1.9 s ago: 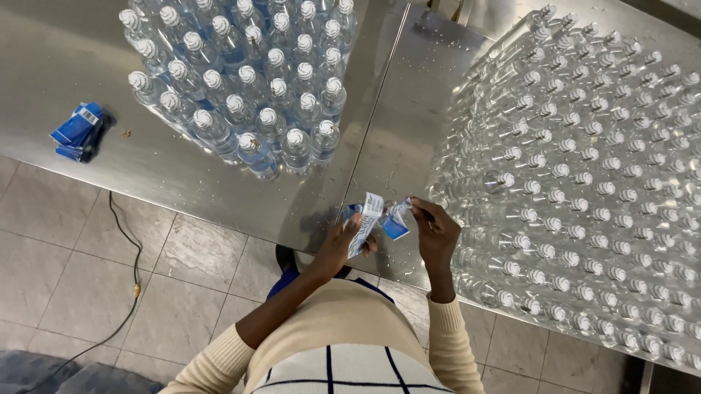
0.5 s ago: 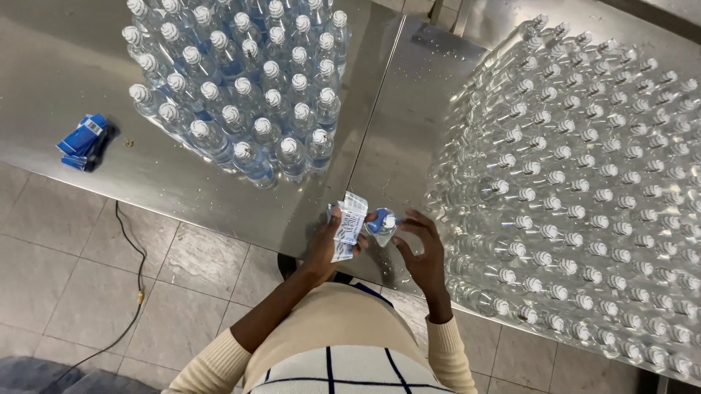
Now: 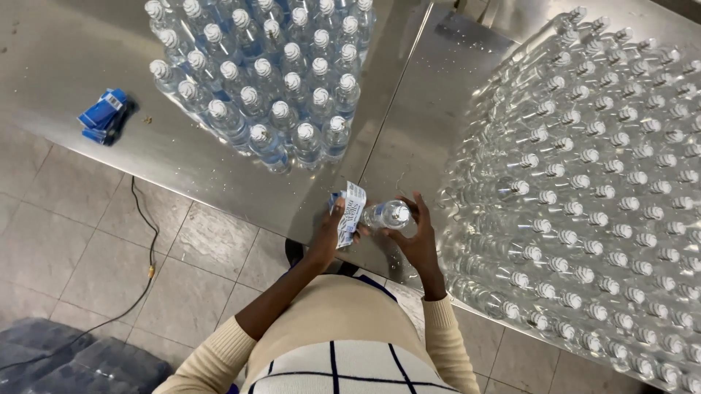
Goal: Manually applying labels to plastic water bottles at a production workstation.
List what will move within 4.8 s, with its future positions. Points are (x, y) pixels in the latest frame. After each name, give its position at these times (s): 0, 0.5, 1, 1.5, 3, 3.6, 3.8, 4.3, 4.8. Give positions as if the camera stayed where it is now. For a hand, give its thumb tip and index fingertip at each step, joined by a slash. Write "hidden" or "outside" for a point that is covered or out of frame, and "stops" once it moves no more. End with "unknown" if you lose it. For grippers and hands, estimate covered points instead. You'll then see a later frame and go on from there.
stack of blue and white labels: (349, 213) (309, 214) (266, 220) (205, 230) (364, 242) (364, 252) (351, 241) (362, 219) (351, 207)
clear water bottle with white cap: (388, 216) (387, 214) (373, 212) (256, 184) (243, 164) stops
blue and white sleeve label: (389, 216) (383, 214) (369, 213) (264, 190) (251, 170) stops
clear water bottle with white cap: (499, 192) (499, 192) (499, 192) hidden (388, 218) stops
blue and white sleeve label: hidden hidden hidden hidden hidden (379, 243) (379, 235) (395, 224) (391, 222)
left hand: (341, 200)/(366, 205) (292, 199)/(324, 196) (244, 207)/(280, 202) (177, 219)/(219, 206) (359, 223)/(382, 245) (382, 233)/(388, 239) (361, 222)/(371, 238) (358, 195)/(384, 206) (343, 187)/(371, 191)
right hand: (380, 232)/(418, 191) (368, 226)/(384, 207) (369, 221)/(402, 195) (245, 198)/(266, 164) (390, 221)/(399, 211) (395, 238)/(402, 217) (398, 231)/(400, 220) (414, 220)/(410, 209) (399, 234)/(410, 208)

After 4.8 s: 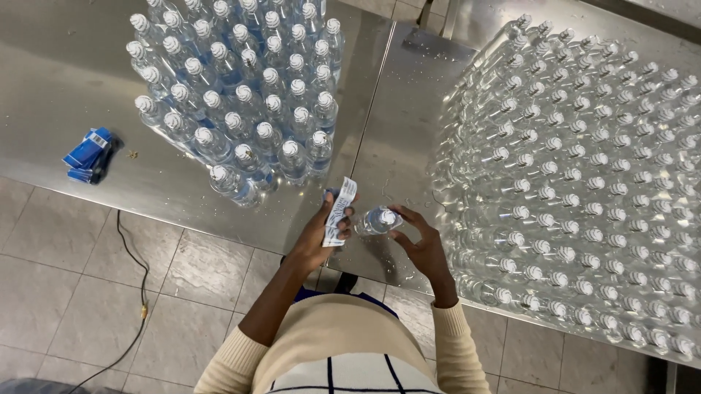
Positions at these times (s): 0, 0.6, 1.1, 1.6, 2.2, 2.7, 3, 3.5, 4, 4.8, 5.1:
stack of blue and white labels: (340, 212) (314, 231) (302, 234) (291, 236) (244, 256) (271, 245) (331, 240) (363, 246) (363, 261) (366, 247) (366, 238)
clear water bottle with white cap: (376, 221) (372, 221) (372, 220) (369, 219) (362, 101) (347, 91) stops
blue and white sleeve label: (379, 221) (369, 221) (366, 221) (363, 220) (360, 108) (346, 101) stops
clear water bottle with white cap: (481, 162) (481, 162) (481, 162) (481, 162) (481, 162) (481, 162) (472, 169) (404, 215) stops
left hand: (330, 194)/(357, 196) (304, 215)/(331, 216) (291, 218)/(319, 217) (278, 221)/(307, 218) (226, 242)/(257, 231) (256, 228)/(286, 223) (326, 223)/(353, 229) (361, 226)/(385, 241) (369, 236)/(380, 261) (381, 227)/(391, 247) (380, 225)/(383, 240)
right hand: (387, 232)/(395, 207) (371, 234)/(391, 206) (357, 231)/(383, 204) (354, 234)/(388, 200) (345, 114)/(366, 95) (469, 139)/(491, 127) (482, 160)/(492, 163) (402, 212)/(418, 204) (392, 247)/(398, 224) (399, 241)/(390, 230) (405, 231)/(404, 224)

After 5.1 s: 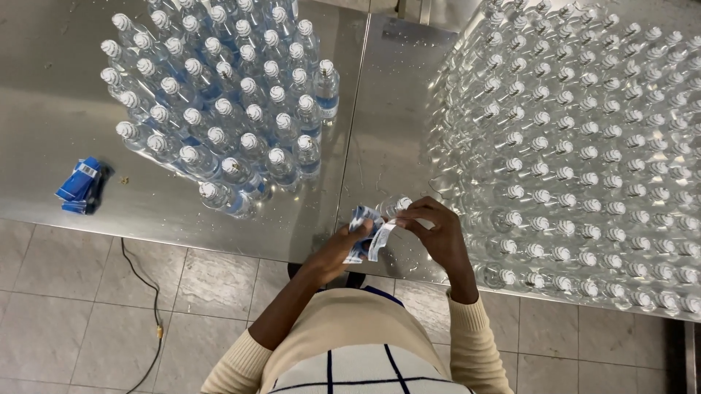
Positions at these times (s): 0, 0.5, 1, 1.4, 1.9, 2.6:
stack of blue and white labels: (360, 234) (346, 226) (338, 225) (342, 228) (333, 230) (369, 275)
blue and white sleeve label: (380, 240) (399, 202) (400, 205) (400, 206) (388, 209) (384, 209)
left hand: (373, 220)/(377, 234) (355, 219)/(362, 213) (350, 212)/(355, 211) (354, 213)/(359, 212) (342, 218)/(345, 220) (374, 302)/(381, 276)
right hand: (397, 223)/(396, 216) (413, 192)/(413, 183) (420, 215)/(418, 201) (391, 215)/(415, 190) (376, 221)/(400, 193) (372, 222)/(382, 205)

